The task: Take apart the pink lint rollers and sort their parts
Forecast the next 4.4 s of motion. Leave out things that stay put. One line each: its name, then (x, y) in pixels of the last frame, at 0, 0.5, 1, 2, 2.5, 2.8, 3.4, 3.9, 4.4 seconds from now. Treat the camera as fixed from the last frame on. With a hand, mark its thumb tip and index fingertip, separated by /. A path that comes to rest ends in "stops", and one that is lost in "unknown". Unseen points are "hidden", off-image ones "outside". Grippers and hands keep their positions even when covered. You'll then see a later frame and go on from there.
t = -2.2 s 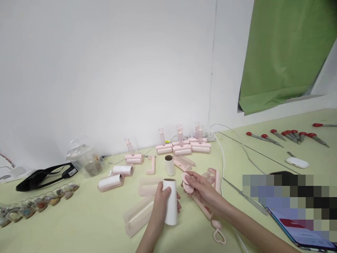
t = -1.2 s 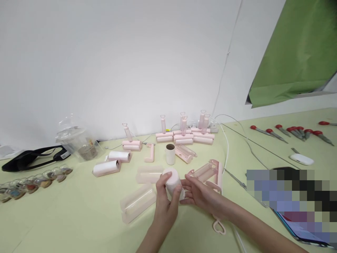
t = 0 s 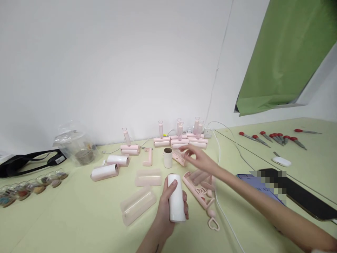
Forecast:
white lint roll: (176, 198) (172, 195) (175, 198) (172, 194) (177, 198) (178, 202) (169, 206) (175, 217) (175, 226)
pink roller frame: (179, 158) (179, 158) (180, 158) (199, 190) (186, 213) (188, 215) (181, 215) (191, 226) (190, 238)
left hand: (176, 179)/(177, 180) (172, 178)/(172, 180) (180, 183)/(176, 178) (170, 176)/(174, 181) (180, 182)/(184, 184) (182, 184)/(186, 184) (183, 212)/(176, 183) (186, 242)/(188, 209) (186, 248)/(190, 218)
right hand: (182, 154)/(177, 149) (180, 150)/(180, 148) (179, 151)/(179, 149) (201, 187)/(209, 180) (194, 210)/(192, 190) (195, 208)/(194, 190) (186, 195)/(177, 186) (191, 214)/(190, 209) (197, 222)/(197, 212)

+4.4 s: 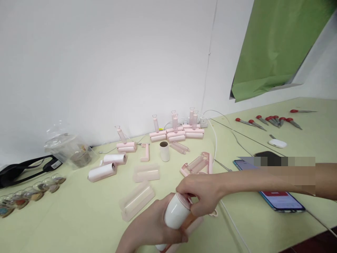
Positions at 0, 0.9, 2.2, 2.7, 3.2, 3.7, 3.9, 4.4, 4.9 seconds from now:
white lint roll: (173, 219) (171, 216) (162, 201) (161, 205) (162, 207) (170, 204) (169, 205) (168, 202) (168, 205)
pink roller frame: (188, 230) (186, 222) (162, 191) (162, 194) (163, 195) (169, 195) (166, 195) (167, 192) (163, 198)
translucent pink roller cover: (137, 201) (137, 201) (163, 207) (164, 211) (165, 212) (170, 208) (169, 210) (168, 206) (170, 208)
translucent pink handle tube: (177, 148) (177, 148) (177, 148) (177, 148) (177, 148) (178, 155) (178, 159) (179, 171) (162, 178)
left hand: (185, 238)/(188, 209) (183, 231)/(186, 204) (160, 209)/(155, 187) (162, 215)/(157, 191) (164, 219)/(158, 193) (159, 214)/(162, 194) (159, 211)/(155, 185) (159, 211)/(155, 190) (166, 216)/(154, 189)
right hand: (195, 213)/(194, 202) (202, 214)/(183, 193) (156, 201)/(149, 188) (157, 205)/(149, 193) (159, 205)/(151, 192) (175, 149)/(176, 152) (174, 146)/(174, 142) (174, 176)/(175, 173) (161, 185)/(167, 182)

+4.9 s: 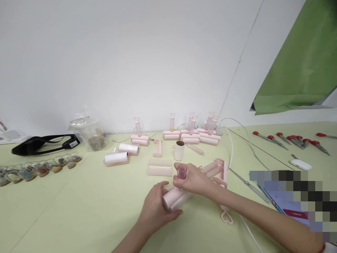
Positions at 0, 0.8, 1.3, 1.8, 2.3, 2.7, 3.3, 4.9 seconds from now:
pink roller frame: (174, 195) (177, 194) (187, 194) (187, 195) (188, 193) (188, 194) (187, 195) (183, 197)
translucent pink roller cover: (182, 205) (182, 209) (188, 209) (185, 208) (188, 207) (186, 208) (185, 210) (182, 211)
translucent pink handle tube: (182, 174) (178, 184) (180, 179) (179, 180) (179, 180) (179, 180) (180, 179) (183, 187)
pink heart-loop handle cap: (216, 185) (216, 185) (216, 185) (216, 185) (214, 183) (212, 181) (209, 179) (186, 170)
left hand: (178, 211)/(167, 184) (171, 201)/(158, 166) (198, 175)/(183, 185) (193, 177)/(181, 186) (194, 177)/(182, 186) (195, 177)/(182, 185) (196, 176)/(183, 185) (187, 174)/(185, 191)
right hand: (178, 181)/(185, 178) (222, 165)/(216, 167) (189, 139)/(182, 140) (187, 141)/(186, 138) (218, 187)/(210, 187) (213, 186)/(208, 185) (207, 179)/(202, 177) (178, 180)/(156, 176)

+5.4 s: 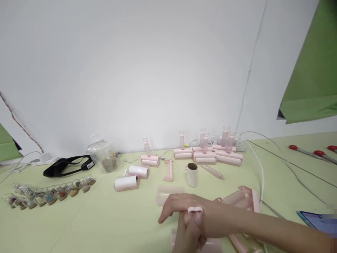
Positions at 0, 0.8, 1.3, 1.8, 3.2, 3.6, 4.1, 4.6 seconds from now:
white lint roll: outside outside (224, 173) hidden (232, 173) stops
pink roller frame: (206, 245) (205, 244) (227, 164) hidden (232, 166) stops
translucent pink roller cover: outside outside (224, 178) hidden (232, 176) stops
translucent pink handle tube: (197, 228) (194, 232) (235, 152) hidden (232, 156) stops
pink heart-loop handle cap: (195, 211) (192, 212) (247, 139) hidden (234, 142) stops
translucent pink roller cover: (170, 195) (170, 195) (170, 195) (170, 195) (185, 222) stops
white lint roll: (126, 183) (126, 183) (126, 183) (126, 183) hidden (140, 197) (141, 179) (144, 187)
translucent pink roller cover: (127, 188) (127, 188) (127, 188) (127, 188) hidden (140, 204) (141, 185) (142, 189)
left hand: (197, 215)/(201, 225) (182, 208)/(196, 232) unknown
right hand: (194, 228)/(163, 224) (193, 235)/(191, 229) (243, 148)/(235, 141) unknown

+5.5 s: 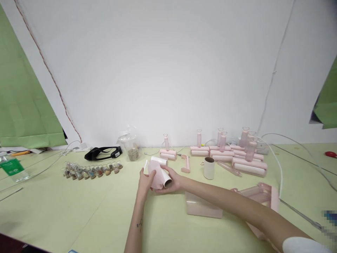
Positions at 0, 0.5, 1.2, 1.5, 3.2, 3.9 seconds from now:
white lint roll: (161, 174) (167, 170) (218, 219) (218, 189) (210, 193) (225, 215)
translucent pink roller cover: (156, 176) (149, 171) hidden hidden (228, 228) (228, 228)
round pink end cap: hidden hidden hidden hidden (215, 188) (228, 232)
left hand: (155, 169)/(146, 168) (146, 166)/(144, 161) unknown
right hand: (160, 166)/(156, 176) (165, 161)/(162, 168) (207, 223)/(200, 212) (204, 177)/(202, 187) (218, 186)/(207, 181) (217, 186)/(207, 185)

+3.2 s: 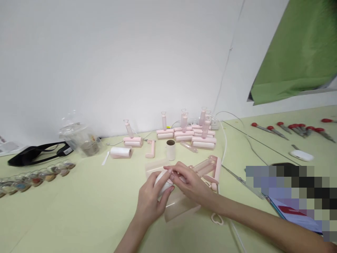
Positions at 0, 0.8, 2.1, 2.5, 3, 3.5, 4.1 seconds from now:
white lint roll: (164, 183) (173, 205) (140, 185) (138, 183) (120, 178) (126, 179) (126, 180)
round pink end cap: (170, 176) (176, 221) (140, 203) (141, 199) (124, 187) (127, 192) (127, 192)
left hand: (168, 188)/(171, 171) (174, 221)/(173, 189) (140, 168)/(145, 168) (134, 169)/(136, 167) (113, 168)/(118, 165) (121, 168)/(125, 165) (123, 167)/(128, 165)
right hand: (172, 173)/(163, 170) (171, 174)/(163, 173) (211, 178)/(207, 183) (208, 152)/(201, 152) (171, 136)/(171, 134) (209, 174)/(204, 178) (210, 175)/(202, 178)

